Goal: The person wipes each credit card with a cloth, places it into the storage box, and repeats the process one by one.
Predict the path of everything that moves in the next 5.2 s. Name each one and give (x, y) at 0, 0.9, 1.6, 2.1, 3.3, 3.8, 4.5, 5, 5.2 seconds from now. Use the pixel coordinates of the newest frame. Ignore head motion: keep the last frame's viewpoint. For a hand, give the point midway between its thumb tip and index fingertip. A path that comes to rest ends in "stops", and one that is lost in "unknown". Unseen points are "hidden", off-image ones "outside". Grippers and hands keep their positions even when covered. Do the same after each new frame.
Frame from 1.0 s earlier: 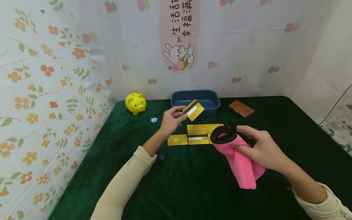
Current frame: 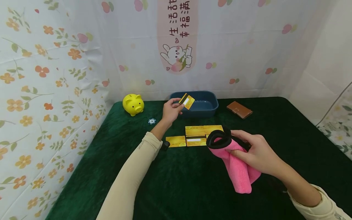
pink cloth with black trim: (234, 160) (234, 160) (233, 160) (232, 156) (230, 155) (231, 156) (226, 155) (229, 153) (229, 152)
left hand: (184, 101) (182, 103) (178, 105) (179, 109) (180, 132) (175, 138) (173, 141) (172, 143) (170, 145)
right hand: (231, 141) (231, 142) (230, 142) (230, 138) (228, 137) (228, 138) (222, 136) (225, 133) (225, 134)

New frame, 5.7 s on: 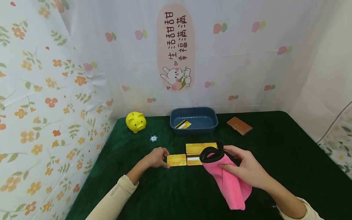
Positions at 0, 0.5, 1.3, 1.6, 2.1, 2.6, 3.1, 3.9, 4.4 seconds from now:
pink cloth with black trim: (226, 176) (223, 173) (223, 172) (224, 173) (224, 172) (223, 171) (222, 168) (221, 166) (218, 166)
yellow credit card: (177, 160) (175, 157) (178, 151) (182, 149) (188, 149) (194, 148) (195, 147) (198, 151) (195, 151)
left hand: (171, 162) (169, 158) (172, 151) (177, 150) (183, 150) (188, 150) (190, 149) (195, 152) (196, 152)
right hand: (222, 156) (219, 154) (220, 154) (222, 154) (222, 153) (222, 153) (222, 149) (221, 147) (217, 148)

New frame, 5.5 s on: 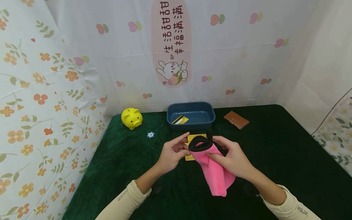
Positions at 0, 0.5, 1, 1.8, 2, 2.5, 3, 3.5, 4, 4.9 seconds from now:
pink cloth with black trim: (212, 164) (213, 165) (220, 162) (224, 158) (225, 156) (229, 153) (228, 156) stops
left hand: (192, 142) (187, 139) (186, 139) (187, 144) (188, 146) (187, 145) (185, 142) (185, 141) (184, 142) (182, 140)
right hand: (211, 146) (212, 147) (219, 145) (224, 140) (225, 139) (229, 137) (227, 138) stops

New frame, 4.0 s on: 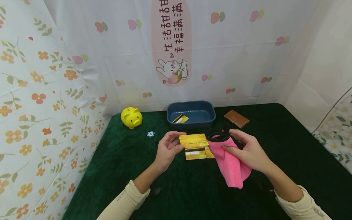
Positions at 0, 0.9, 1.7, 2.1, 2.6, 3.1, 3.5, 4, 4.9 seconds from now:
pink cloth with black trim: (229, 157) (229, 157) (229, 156) (229, 155) (230, 153) (228, 156) (225, 157) (224, 159) (218, 161)
left hand: (185, 141) (183, 139) (186, 142) (187, 144) (186, 141) (186, 139) (187, 140) (190, 140) (193, 142)
right hand: (227, 139) (227, 140) (227, 138) (227, 138) (230, 135) (227, 138) (224, 139) (223, 141) (217, 144)

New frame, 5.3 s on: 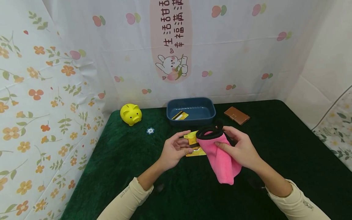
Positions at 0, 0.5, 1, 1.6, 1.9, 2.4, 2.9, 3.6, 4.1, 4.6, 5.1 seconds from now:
pink cloth with black trim: (219, 153) (221, 152) (219, 154) (215, 154) (215, 154) (215, 156) (216, 159) (224, 156) (227, 153) (228, 161) (228, 160)
yellow credit card: (193, 138) (195, 134) (194, 135) (193, 140) (193, 141) (197, 132) (197, 132) (196, 132) (191, 127) (187, 118) (187, 112)
left hand: (194, 140) (189, 137) (193, 137) (196, 140) (196, 140) (193, 138) (191, 136) (190, 137) (183, 131) (182, 120) (183, 112)
right hand: (220, 136) (222, 135) (220, 135) (215, 135) (214, 136) (213, 139) (214, 141) (224, 139) (227, 136) (228, 141) (228, 140)

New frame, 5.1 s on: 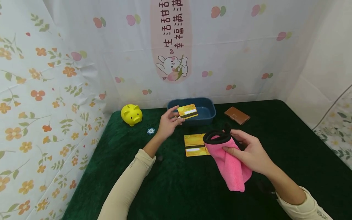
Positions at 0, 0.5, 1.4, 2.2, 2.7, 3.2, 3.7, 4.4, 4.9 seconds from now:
left hand: (183, 112) (186, 110) (186, 114) (189, 121) (189, 132) (190, 137) (189, 138) stops

